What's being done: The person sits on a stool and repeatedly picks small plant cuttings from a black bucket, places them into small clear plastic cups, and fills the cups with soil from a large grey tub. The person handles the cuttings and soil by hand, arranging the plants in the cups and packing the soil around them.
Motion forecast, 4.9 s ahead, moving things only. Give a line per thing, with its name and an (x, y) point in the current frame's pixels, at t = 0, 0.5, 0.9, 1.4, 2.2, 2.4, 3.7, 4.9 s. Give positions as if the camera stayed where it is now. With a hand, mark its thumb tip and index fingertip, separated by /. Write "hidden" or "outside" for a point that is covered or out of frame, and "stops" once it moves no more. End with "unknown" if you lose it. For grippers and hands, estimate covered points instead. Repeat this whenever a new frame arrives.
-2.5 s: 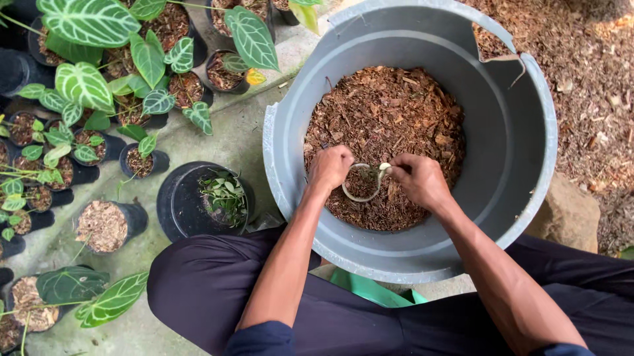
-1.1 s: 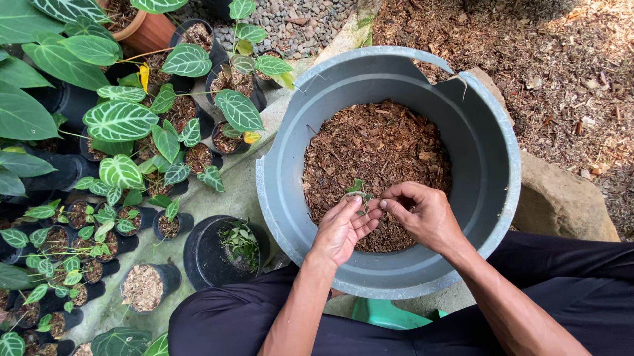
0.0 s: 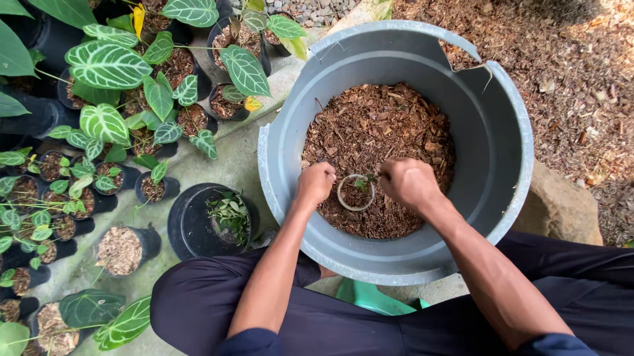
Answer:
left hand: (333, 174)/(334, 172) (339, 178)/(343, 180) (338, 167)/(344, 178) (340, 165)/(349, 175) (340, 162)/(350, 172) (343, 162)/(350, 172) (352, 177)/(363, 174) (344, 194)/(346, 191)
right hand: (385, 176)/(387, 175) (368, 168)/(378, 177) (368, 165)/(369, 172) (371, 164)/(375, 175) (365, 169)/(372, 176) (360, 178)/(360, 166) (394, 176)/(386, 171) (363, 188)/(350, 174)

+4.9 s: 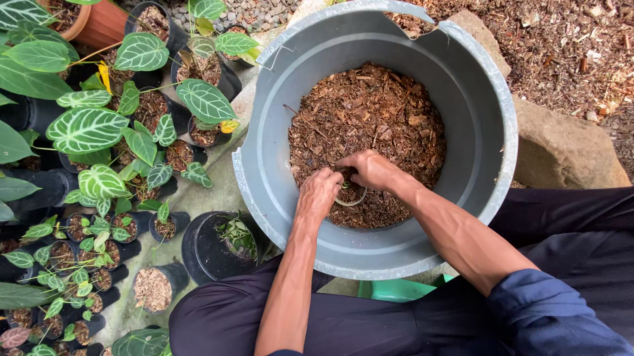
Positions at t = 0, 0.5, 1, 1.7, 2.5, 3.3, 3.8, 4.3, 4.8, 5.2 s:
short cutting with broad green leaves: hidden hidden hidden hidden hidden (298, 164) (349, 150) (366, 171) stops
left hand: (338, 185)/(339, 181) (338, 181)/(339, 177) (306, 162)/(297, 145) (226, 230)/(229, 229) (234, 235)/(232, 238) (288, 177)/(293, 177) (313, 162)/(323, 157) (331, 176)/(331, 177) (330, 174)/(341, 184) (328, 175)/(341, 184)
right hand: (355, 174)/(339, 163) (348, 173)/(346, 170) (369, 141)/(372, 137) (379, 125)/(379, 118) (375, 126)/(376, 121) (341, 161)/(338, 156) (362, 157)/(361, 158) (373, 169)/(369, 165) stops

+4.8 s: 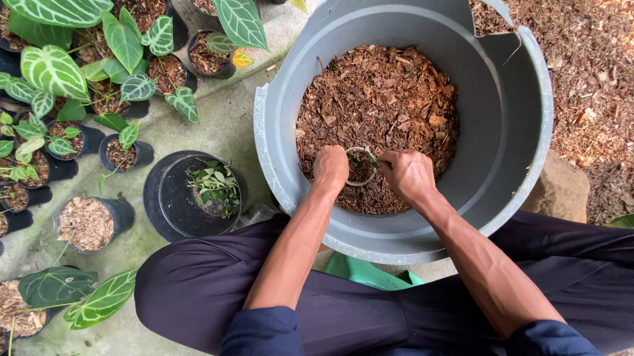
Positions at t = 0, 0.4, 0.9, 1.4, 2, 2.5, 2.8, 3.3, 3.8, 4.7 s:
short cutting with broad green leaves: (372, 159) (374, 159) (374, 154) (369, 157) (367, 158) (365, 159) (357, 161) stops
left hand: (336, 154)/(345, 167) (336, 154)/(347, 167) (338, 152)/(349, 165) (342, 152)/(347, 162) (342, 153)/(349, 164) (343, 150)/(350, 163) (338, 151)/(347, 163) (170, 150)/(174, 158) (214, 197)/(213, 196) (191, 195)/(192, 191)
right hand: (384, 161)/(381, 160) (384, 164)/(383, 161) (388, 159)/(385, 154) (383, 161)/(386, 160) (379, 165)/(379, 167) (370, 167)/(374, 168) (389, 164)/(393, 161) (387, 150)/(397, 143) (397, 140)/(400, 134) (391, 143)/(394, 136)

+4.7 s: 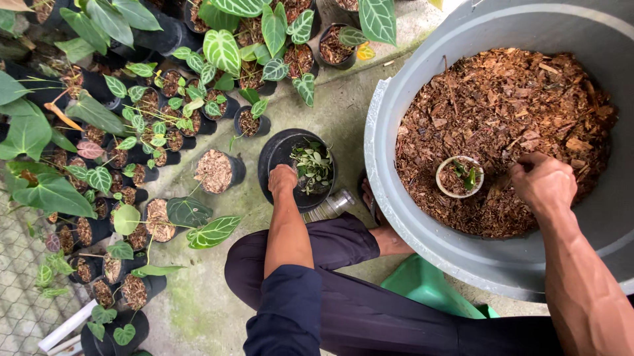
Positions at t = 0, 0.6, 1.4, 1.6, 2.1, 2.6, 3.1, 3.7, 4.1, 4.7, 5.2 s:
tangled leafy vine cutting: hidden (308, 163) (270, 160) (270, 176) (294, 158) (302, 154) (295, 152) (283, 158) (293, 167) (307, 162) (295, 149)
left hand: (292, 173)/(292, 170) (303, 174)/(299, 177) (238, 168)/(241, 163) (249, 166)/(251, 161) (282, 151)/(280, 144) (304, 157)/(295, 163) (310, 158)/(305, 163) (280, 170)/(280, 160) (288, 173)/(290, 169) (299, 154)/(294, 153) (286, 142)/(282, 145)
right hand: (516, 167)/(523, 160) (516, 173)/(524, 169) (502, 160)/(503, 156) (503, 162)/(503, 158) (509, 165)/(514, 160) (526, 171)/(530, 166) (518, 167)/(527, 163) (514, 165)/(520, 160) (516, 167)/(523, 164) (518, 169)/(524, 165) (507, 166)/(515, 161)

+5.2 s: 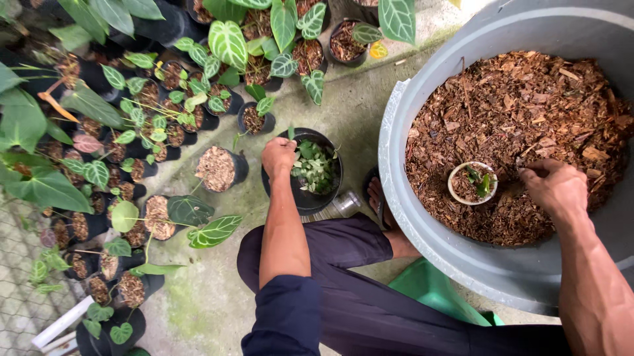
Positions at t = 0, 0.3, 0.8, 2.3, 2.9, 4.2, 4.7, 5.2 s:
tangled leafy vine cutting: (302, 148) (287, 150) (286, 174) (282, 164) (285, 149) (297, 144) stops
left hand: (293, 141)/(288, 143) (265, 142)/(263, 146) (272, 163)/(265, 160) (259, 162)/(258, 163) (268, 142)/(269, 145) (286, 163)/(283, 162) (298, 161)/(299, 160) (284, 170)/(284, 170)
right hand: (523, 173)/(530, 167) (518, 166)/(520, 162) (516, 167)/(523, 163) (506, 172)/(507, 168) (519, 174)/(529, 168) (523, 174)/(533, 179) (529, 180)/(545, 182) (517, 182)/(525, 179)

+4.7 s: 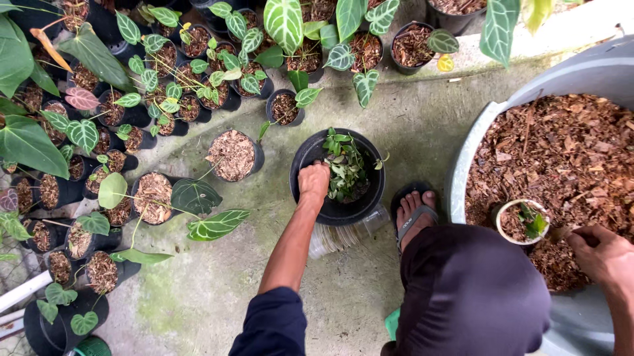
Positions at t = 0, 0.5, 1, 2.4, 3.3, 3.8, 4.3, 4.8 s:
long stem cutting with pointed leaves: hidden hidden hidden (300, 178) outside outside outside outside
left hand: (321, 166)/(321, 165) (308, 174)/(307, 173) (309, 186)/(307, 187) (282, 189)/(274, 183) (596, 268)/(593, 268) outside/(625, 308) outside/(632, 317) (473, 218)/(464, 212)
right hand: (564, 231)/(577, 234) (553, 231)/(559, 229) (552, 228)/(562, 221) outside outside outside outside (622, 286)/(618, 288)

